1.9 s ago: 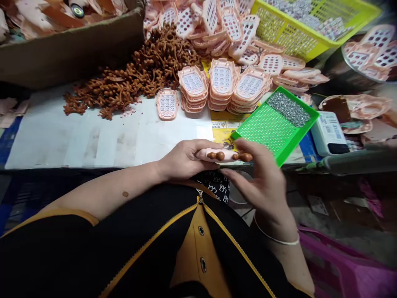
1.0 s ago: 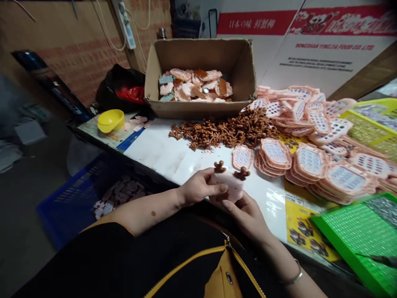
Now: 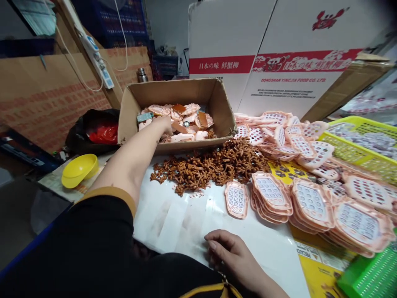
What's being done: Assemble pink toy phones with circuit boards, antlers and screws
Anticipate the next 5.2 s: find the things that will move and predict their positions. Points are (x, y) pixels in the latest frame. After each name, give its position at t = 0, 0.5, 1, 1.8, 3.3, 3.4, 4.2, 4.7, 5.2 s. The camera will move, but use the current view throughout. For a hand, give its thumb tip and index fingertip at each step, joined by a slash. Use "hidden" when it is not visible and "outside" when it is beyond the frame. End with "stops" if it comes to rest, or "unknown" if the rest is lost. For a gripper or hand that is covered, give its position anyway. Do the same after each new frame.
pink phone back shell: hidden hidden hidden (152, 93) (248, 257) (249, 281) (213, 235) (215, 245) (211, 241)
green circuit board: hidden hidden hidden hidden (248, 219) (252, 232) (272, 293) stops
small round speaker: hidden hidden hidden hidden hidden hidden (257, 246) (257, 246) (248, 251)
right hand: (209, 240)/(206, 243) (209, 246)/(205, 245) (211, 244)/(205, 244) (217, 245)/(210, 241) (299, 290)/(233, 254) outside/(234, 264) (212, 271)/(207, 248) (243, 230)/(236, 218) (236, 241)/(232, 227)

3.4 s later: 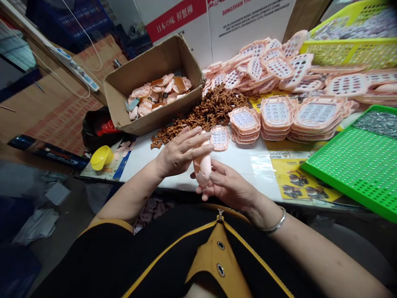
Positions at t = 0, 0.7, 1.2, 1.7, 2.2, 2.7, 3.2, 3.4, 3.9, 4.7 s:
pink phone back shell: (203, 166) (196, 163) (196, 167) (193, 165) (193, 170) (192, 174) (200, 175) (200, 175) (200, 175) (201, 181)
green circuit board: (195, 135) (218, 168) (218, 168) (218, 168) (212, 181) (207, 194) (214, 192) (214, 192) (214, 191) (217, 195)
small round speaker: hidden (220, 154) (220, 154) (214, 160) (193, 155) (193, 159) (200, 162) (200, 160) (202, 160) (199, 165)
left hand: (197, 154)/(213, 147) (210, 159)/(206, 153) (205, 173)/(203, 152) (199, 174)/(202, 154) (190, 171)/(206, 157) (189, 171)/(204, 160) (196, 177)/(209, 161) (195, 175)/(206, 160) (199, 175)/(210, 159) (211, 169)/(212, 165)
right hand: (208, 176)/(196, 163) (200, 184)/(196, 175) (225, 159)/(221, 153) (218, 165)/(215, 159) (200, 159)/(204, 159) (204, 162)/(202, 160) (207, 163)/(207, 162) (206, 163)/(205, 160) (207, 163)/(208, 162) (207, 163)/(206, 165)

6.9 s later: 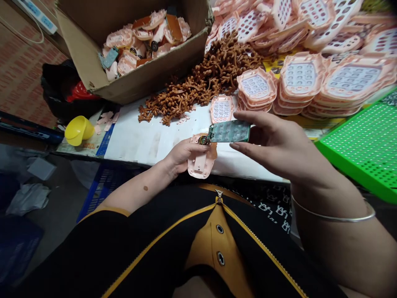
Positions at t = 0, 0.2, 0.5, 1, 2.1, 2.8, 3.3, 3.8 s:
pink phone back shell: (202, 158) (204, 160) (205, 163) (206, 165) (208, 161) (206, 160) (204, 160) (222, 157)
green circuit board: (230, 132) (228, 139) (231, 139) (227, 136) (211, 156) (208, 157) (206, 160) (223, 157)
small round speaker: (203, 141) (207, 144) (210, 148) (212, 149) hidden hidden hidden hidden
left hand: (212, 150)/(214, 140) (216, 151)/(216, 144) (219, 155)/(220, 154) (214, 152)/(217, 148) (213, 147)/(216, 142) (205, 150)/(212, 140) (214, 151)/(216, 147) (235, 156)/(234, 140)
right hand: (226, 146)/(228, 119) (229, 145)/(231, 132) (237, 128)/(243, 140) (231, 121)/(238, 136) (218, 170)/(210, 156) (215, 170)/(205, 158) (203, 177)/(209, 149) (217, 170)/(226, 141)

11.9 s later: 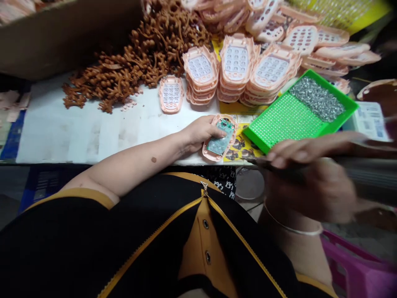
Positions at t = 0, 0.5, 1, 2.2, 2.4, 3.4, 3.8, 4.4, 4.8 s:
pink phone back shell: (219, 138) (146, 136) (118, 130) (143, 149) (143, 149) (142, 153) stops
green circuit board: (220, 138) (146, 135) (117, 130) (143, 149) (143, 149) (143, 153) (144, 154) (145, 155) (142, 153)
brown plastic antlers: hidden hidden hidden (152, 117) (154, 123) (153, 128) stops
left hand: (226, 138)/(230, 129) (149, 131)/(159, 120) (117, 125)/(130, 116) (147, 146)/(157, 137) (148, 146)/(157, 139) (148, 151)/(158, 145) (149, 152)/(157, 145) (152, 154)/(156, 148) (147, 152)/(155, 145)

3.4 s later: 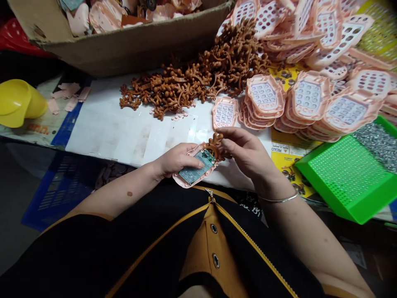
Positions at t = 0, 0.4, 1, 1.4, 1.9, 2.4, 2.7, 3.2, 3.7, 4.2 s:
pink phone back shell: (195, 167) (195, 167) (194, 169) (195, 167) (191, 141) (201, 149) (211, 156) (209, 142) (222, 132) (229, 141)
green circuit board: (196, 167) (196, 167) (196, 169) (195, 167) (191, 140) (202, 147) (212, 154) (210, 140) hidden hidden
brown plastic antlers: (216, 146) (215, 146) (213, 147) (213, 146) (200, 116) (226, 120) (240, 130) (221, 108) (240, 111) (248, 124)
pink phone front shell with keypad: (225, 114) (225, 114) (225, 114) (225, 114) (223, 126) (230, 151) (234, 160) (247, 153) (231, 149) (236, 150)
left hand: (206, 168)/(211, 161) (206, 168)/(208, 161) (206, 170)/(206, 163) (204, 168)/(207, 160) (197, 134)/(202, 129) (211, 142)/(217, 140) (222, 151)/(228, 147) (209, 122)/(227, 130) (238, 149)/(222, 108) (249, 159)/(228, 117)
right hand: (223, 143)/(218, 134) (214, 147)/(213, 140) (210, 148)/(213, 145) (215, 138)/(213, 140) (222, 145)/(221, 147) (253, 163)/(240, 139) (255, 166)/(227, 140) (262, 167)/(233, 141) (226, 169)/(221, 140) (220, 170)/(222, 134)

